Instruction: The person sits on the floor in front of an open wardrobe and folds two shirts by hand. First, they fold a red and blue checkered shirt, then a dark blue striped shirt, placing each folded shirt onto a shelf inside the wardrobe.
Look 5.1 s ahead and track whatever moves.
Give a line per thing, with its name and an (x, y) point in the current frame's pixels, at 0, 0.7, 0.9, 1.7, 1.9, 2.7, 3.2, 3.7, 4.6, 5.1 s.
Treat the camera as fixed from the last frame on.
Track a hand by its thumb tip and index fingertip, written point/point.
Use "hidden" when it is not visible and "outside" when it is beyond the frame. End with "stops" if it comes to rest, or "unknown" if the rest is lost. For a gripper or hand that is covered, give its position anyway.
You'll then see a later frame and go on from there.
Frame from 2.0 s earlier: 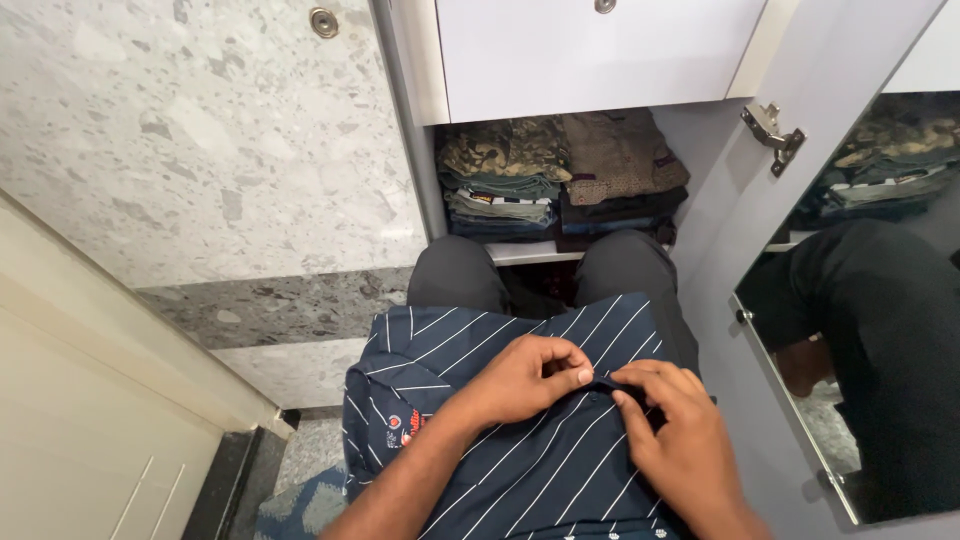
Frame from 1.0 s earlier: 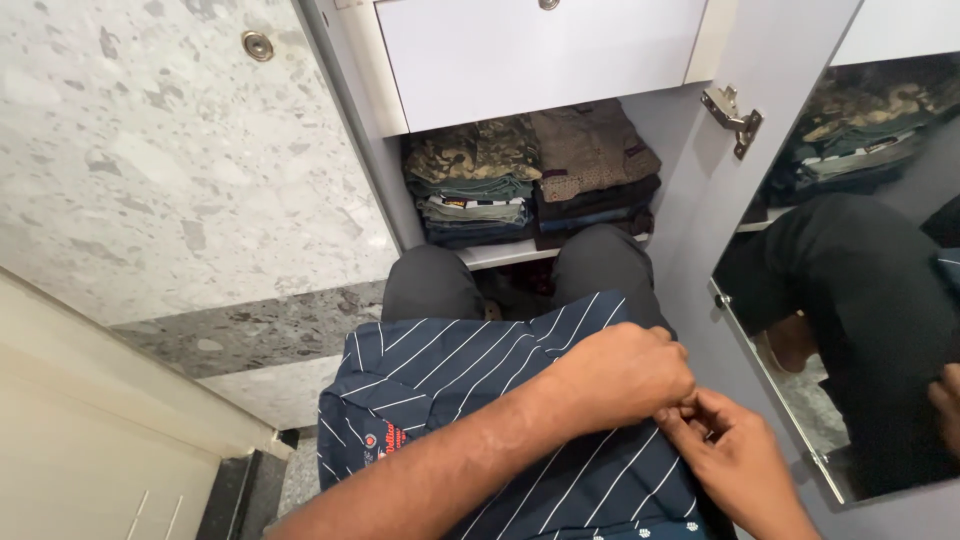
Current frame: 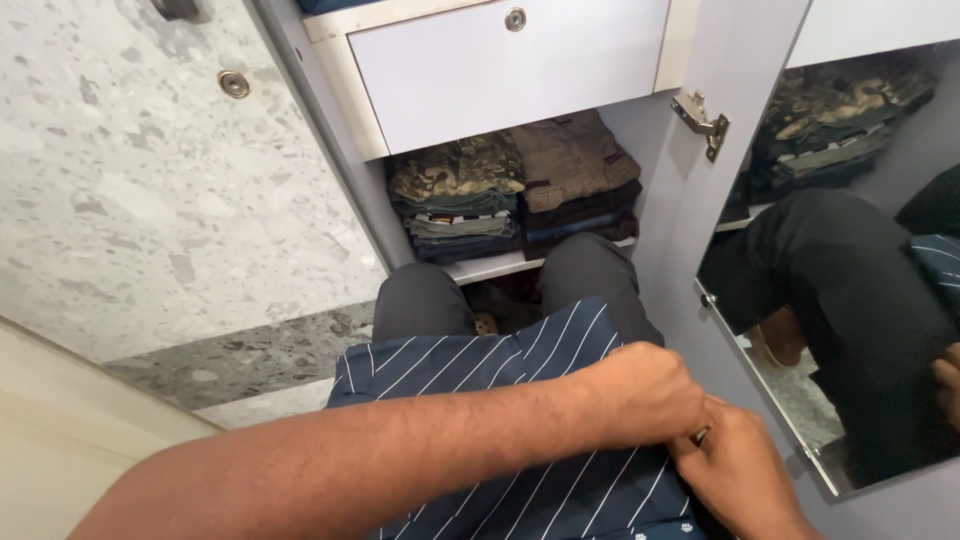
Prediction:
left hand: (669, 417)/(654, 411) (639, 406)/(624, 382) (640, 408)/(618, 374) (634, 400)/(617, 384) (623, 399)/(616, 394) (667, 423)/(655, 416) (658, 419)/(643, 397) (632, 405)/(608, 392) (633, 401)/(621, 399) (644, 385)/(639, 383)
right hand: (671, 428)/(680, 418) (643, 410)/(641, 400) (645, 409)/(642, 400) (643, 404)/(639, 401) (650, 400)/(644, 399) (648, 433)/(659, 420) (636, 430)/(653, 421) (633, 411)/(637, 398) (651, 407)/(642, 402) (659, 404)/(659, 395)

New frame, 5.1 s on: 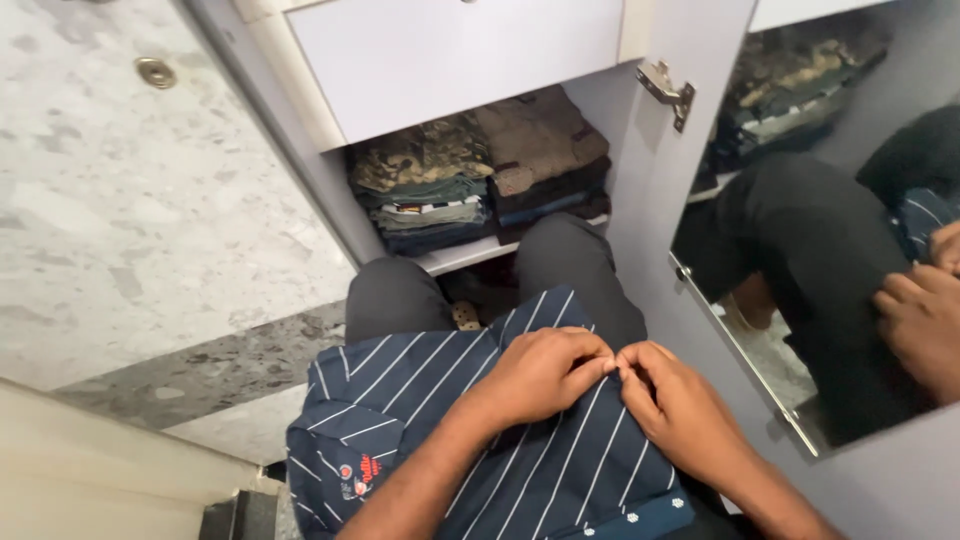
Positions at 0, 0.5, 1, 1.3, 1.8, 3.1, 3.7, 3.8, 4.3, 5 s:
dark blue striped shirt: (480, 428) (480, 430) (481, 432) (480, 434) (479, 434) (480, 434) (477, 435) (478, 435) (471, 432) (460, 438)
left hand: (607, 360)/(603, 358) (605, 375)/(600, 361) (601, 366)/(604, 356) (602, 358)/(601, 355) (599, 364)/(598, 357) (590, 370)/(605, 363) (589, 379)/(605, 374) (587, 375)/(603, 373) (549, 423)/(518, 404) (510, 407)/(508, 393)
right hand: (623, 376)/(624, 367) (623, 362)/(620, 360) (612, 375)/(615, 371) (607, 385)/(612, 368) (611, 384)/(621, 355) (625, 388)/(630, 374) (622, 391)/(632, 381) (625, 393)/(631, 382) (641, 412)/(668, 434) (640, 430)/(625, 439)

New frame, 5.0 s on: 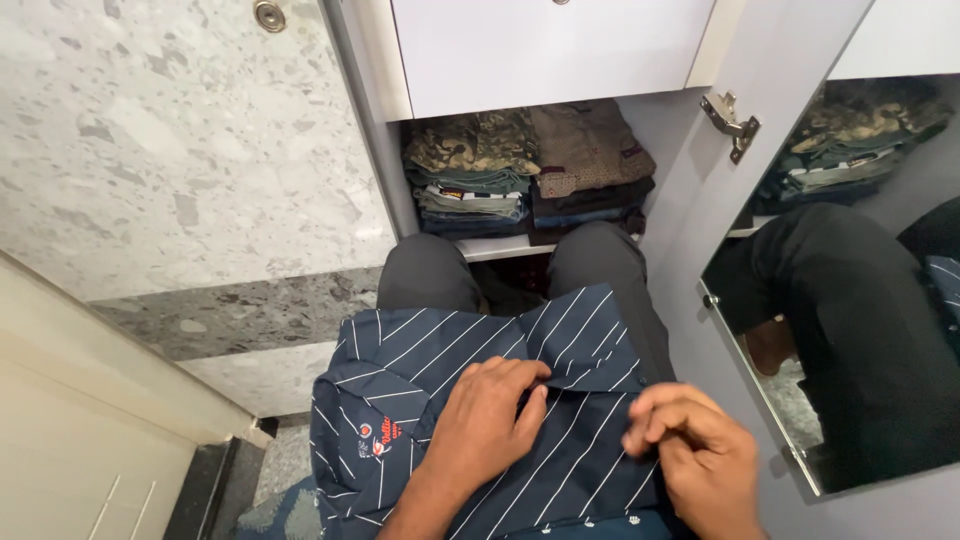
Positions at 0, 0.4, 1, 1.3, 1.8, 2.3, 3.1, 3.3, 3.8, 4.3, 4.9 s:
left hand: (546, 397)/(544, 384) (554, 386)/(552, 379) (548, 375)/(546, 374) (551, 377)/(552, 373) (559, 382)/(557, 379) (561, 403)/(560, 390) (562, 403)/(556, 394) (561, 405)/(555, 396) (557, 405)/(556, 393) (561, 409)/(555, 397) (558, 413)/(553, 390)
right hand: (665, 441)/(652, 446) (595, 433)/(576, 419) (572, 407)/(565, 389) (573, 407)/(574, 393) (586, 412)/(580, 391) (580, 413)/(579, 395) (579, 399)/(581, 387) (575, 402)/(580, 389) stops

